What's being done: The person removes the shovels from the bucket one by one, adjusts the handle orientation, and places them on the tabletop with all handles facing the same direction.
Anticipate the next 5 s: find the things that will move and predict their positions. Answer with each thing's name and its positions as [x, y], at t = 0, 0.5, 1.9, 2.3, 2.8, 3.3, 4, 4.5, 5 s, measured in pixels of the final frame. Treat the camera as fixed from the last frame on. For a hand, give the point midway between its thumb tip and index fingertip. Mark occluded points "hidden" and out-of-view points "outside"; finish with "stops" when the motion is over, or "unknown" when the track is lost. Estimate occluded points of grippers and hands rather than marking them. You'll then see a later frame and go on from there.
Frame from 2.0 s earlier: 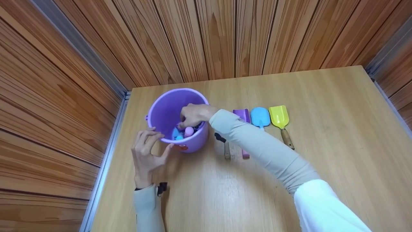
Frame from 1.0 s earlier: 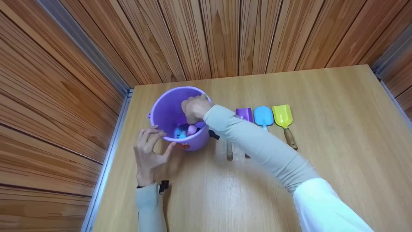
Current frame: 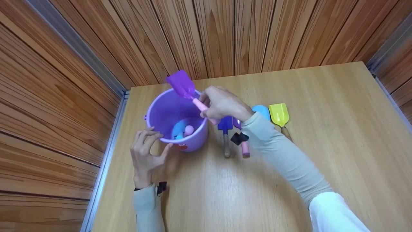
purple square shovel with pink handle: [191, 97] [213, 101] [258, 108] [275, 106] [291, 106] [301, 110] [305, 116] stops
right hand: [204, 111] [221, 117] [262, 124] [276, 123] [290, 123] [300, 126] [306, 131] stops

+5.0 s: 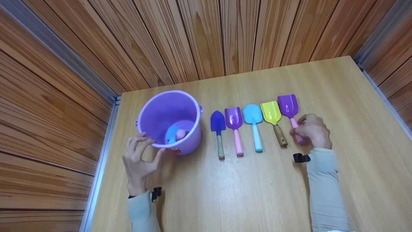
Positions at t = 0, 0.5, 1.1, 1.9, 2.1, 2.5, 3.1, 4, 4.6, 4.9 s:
purple square shovel with pink handle: [292, 115] [282, 116] stops
green shovel with wooden handle: hidden hidden hidden hidden hidden hidden [178, 132] [172, 120] [189, 115] [198, 114]
right hand: [297, 128] [284, 112] [215, 88] [180, 134] [183, 132] [184, 129] [186, 125] [186, 124] [203, 124] [208, 125]

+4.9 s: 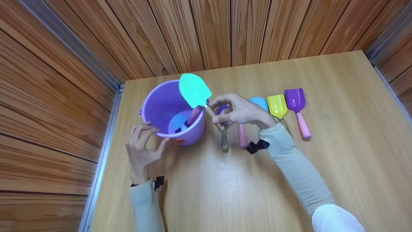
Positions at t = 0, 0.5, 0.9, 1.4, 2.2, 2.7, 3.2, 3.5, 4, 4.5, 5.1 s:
green shovel with wooden handle: [204, 105] [227, 114] [236, 113] [252, 106] [278, 95] [291, 93] [301, 94] [307, 94] [317, 97] [320, 103] [320, 108]
right hand: [213, 116] [234, 127] [242, 126] [257, 118] [285, 108] [297, 106] [307, 104] [313, 105] [322, 107] [327, 112] [327, 116]

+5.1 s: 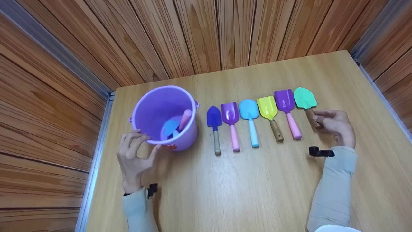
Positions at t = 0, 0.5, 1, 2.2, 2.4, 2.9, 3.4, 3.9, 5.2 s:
right hand: [316, 116] [317, 116] [321, 117] [275, 95] [253, 92] [203, 93] [173, 110] [177, 128] [185, 115]

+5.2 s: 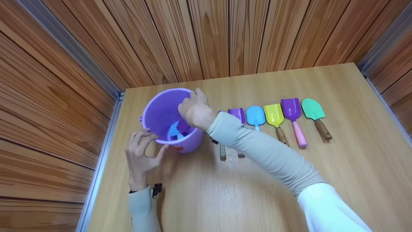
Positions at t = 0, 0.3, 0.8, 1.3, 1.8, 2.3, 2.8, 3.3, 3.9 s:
purple pointed shovel with pink handle: [184, 126] [186, 116] [199, 107] [214, 111] [231, 121] [247, 113] [266, 106] [284, 101] [299, 100]
right hand: [194, 117] [196, 112] [213, 112] [223, 123] [238, 130] [254, 123] [272, 114] [291, 109] [307, 107]

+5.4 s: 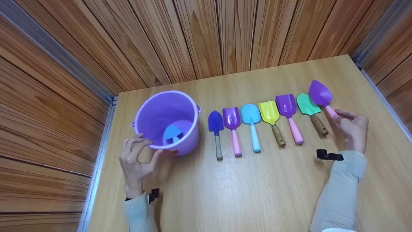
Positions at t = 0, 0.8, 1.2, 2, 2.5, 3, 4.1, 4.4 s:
right hand: [335, 113] [344, 116] [345, 111] [251, 87] [193, 100] [166, 117] [182, 134] [180, 133]

